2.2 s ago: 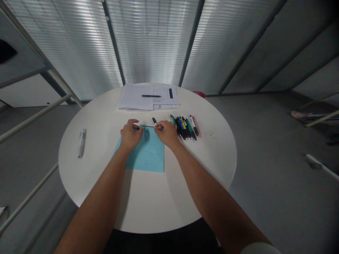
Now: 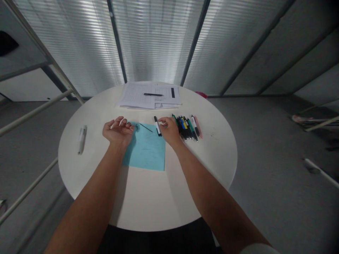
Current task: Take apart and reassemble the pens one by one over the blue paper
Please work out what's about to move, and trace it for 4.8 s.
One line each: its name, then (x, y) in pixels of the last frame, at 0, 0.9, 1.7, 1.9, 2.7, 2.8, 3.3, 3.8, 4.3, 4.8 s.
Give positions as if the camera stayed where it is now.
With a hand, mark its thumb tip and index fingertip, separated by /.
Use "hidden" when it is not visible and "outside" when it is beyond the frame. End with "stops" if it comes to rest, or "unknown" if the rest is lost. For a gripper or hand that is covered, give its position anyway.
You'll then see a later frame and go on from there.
white pen with black grip: (157, 126) (158, 125) (161, 117) (164, 114) (163, 119) (162, 122) (156, 128) stops
right hand: (162, 126)/(158, 120) (159, 128)/(157, 124) (164, 121)/(161, 115) (167, 119)/(165, 110) (161, 120)/(159, 120) (161, 122)/(158, 120) (160, 130)/(154, 126) (158, 131)/(152, 126) (158, 130)/(153, 128) (158, 128)/(154, 123)

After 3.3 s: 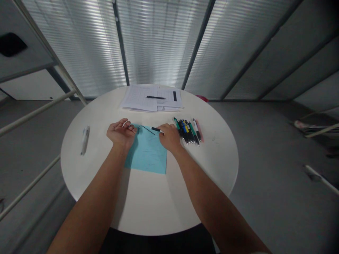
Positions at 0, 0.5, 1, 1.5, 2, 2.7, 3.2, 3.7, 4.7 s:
left hand: (120, 123)/(124, 120) (120, 123)/(124, 120) (120, 122)/(124, 120) (121, 122)/(124, 120) (123, 123)/(127, 119) (155, 128)/(153, 132) (153, 129)/(152, 132) (152, 128)/(152, 130) (148, 123)/(147, 122)
right hand: (162, 133)/(155, 128) (160, 133)/(154, 129) (160, 133)/(155, 130) (160, 131)/(156, 126) (162, 129)/(158, 125) (155, 129)/(150, 125) (153, 131)/(153, 126) (153, 128)/(154, 130) (154, 127)/(150, 125)

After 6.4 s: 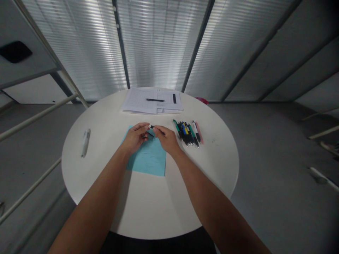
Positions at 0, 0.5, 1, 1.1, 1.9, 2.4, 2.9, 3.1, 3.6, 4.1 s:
white pen with black grip: (157, 130) (162, 128) (156, 134) (157, 133) (158, 131) (158, 129) (158, 131) (158, 129) (165, 125) (163, 128)
thin dark ink refill: (150, 134) (150, 134) (150, 134) (150, 134) (142, 124) (135, 120) (142, 122) (146, 120) (160, 116) (156, 119)
left hand: (149, 127)/(149, 125) (123, 123)/(128, 128) (116, 123)/(121, 131) (117, 123)/(122, 131) (152, 127)/(151, 130) (145, 122)/(146, 123) (151, 128)/(152, 127) (152, 128)/(153, 125) (140, 130)/(140, 123) (140, 132)/(141, 129)
right hand: (154, 129)/(151, 129) (157, 128)/(156, 128) (155, 137)/(153, 133) (156, 136)/(153, 132) (154, 131)/(152, 129) (155, 129)/(151, 125) (153, 131)/(149, 127) (157, 128)/(152, 125) (163, 124)/(159, 123) (160, 126)/(156, 124)

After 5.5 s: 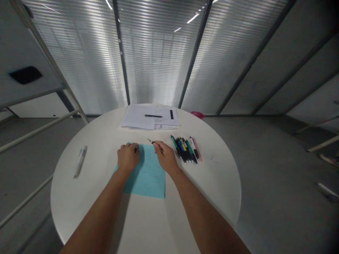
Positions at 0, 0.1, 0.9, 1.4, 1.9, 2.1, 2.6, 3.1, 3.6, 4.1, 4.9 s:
small pen tip cone: hidden hidden hidden hidden hidden hidden hidden (131, 150) (135, 140) (142, 141) (145, 142)
left hand: (137, 148)/(138, 146) (137, 148)/(138, 146) (137, 148)/(138, 147) (137, 148)/(136, 147) (136, 149)/(134, 147) (135, 150)/(134, 148) (137, 148)/(136, 147) (130, 153)/(130, 150) (135, 142)/(135, 139) (142, 139)/(140, 139) (146, 141)/(144, 142)
right hand: (155, 144)/(151, 144) (155, 144)/(151, 144) (155, 144)/(152, 144) (155, 144)/(152, 144) (156, 143)/(153, 146) (156, 143)/(153, 148) (155, 144)/(152, 150) stops

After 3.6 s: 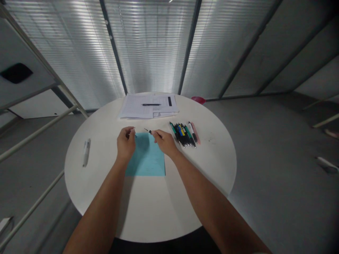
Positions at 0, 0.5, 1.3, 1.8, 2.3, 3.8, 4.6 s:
small pen tip cone: (133, 128) (140, 129) (144, 130) (147, 132) (147, 132) (143, 130) (146, 132)
left hand: (134, 130)/(134, 128) (140, 127)/(138, 128) (144, 129)/(143, 130) (148, 131)/(146, 132) (147, 132)/(146, 131) (142, 129)/(143, 127) (146, 131)/(145, 131)

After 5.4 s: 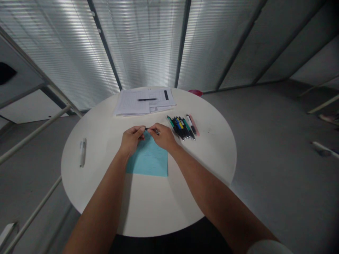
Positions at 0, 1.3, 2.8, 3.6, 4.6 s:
small pen tip cone: (145, 128) (142, 127) (139, 126) (137, 124) (134, 124)
left hand: (146, 129)/(145, 128) (145, 129)/(145, 127) (141, 126)/(140, 125) (138, 125)/(137, 124) (135, 123)/(135, 124)

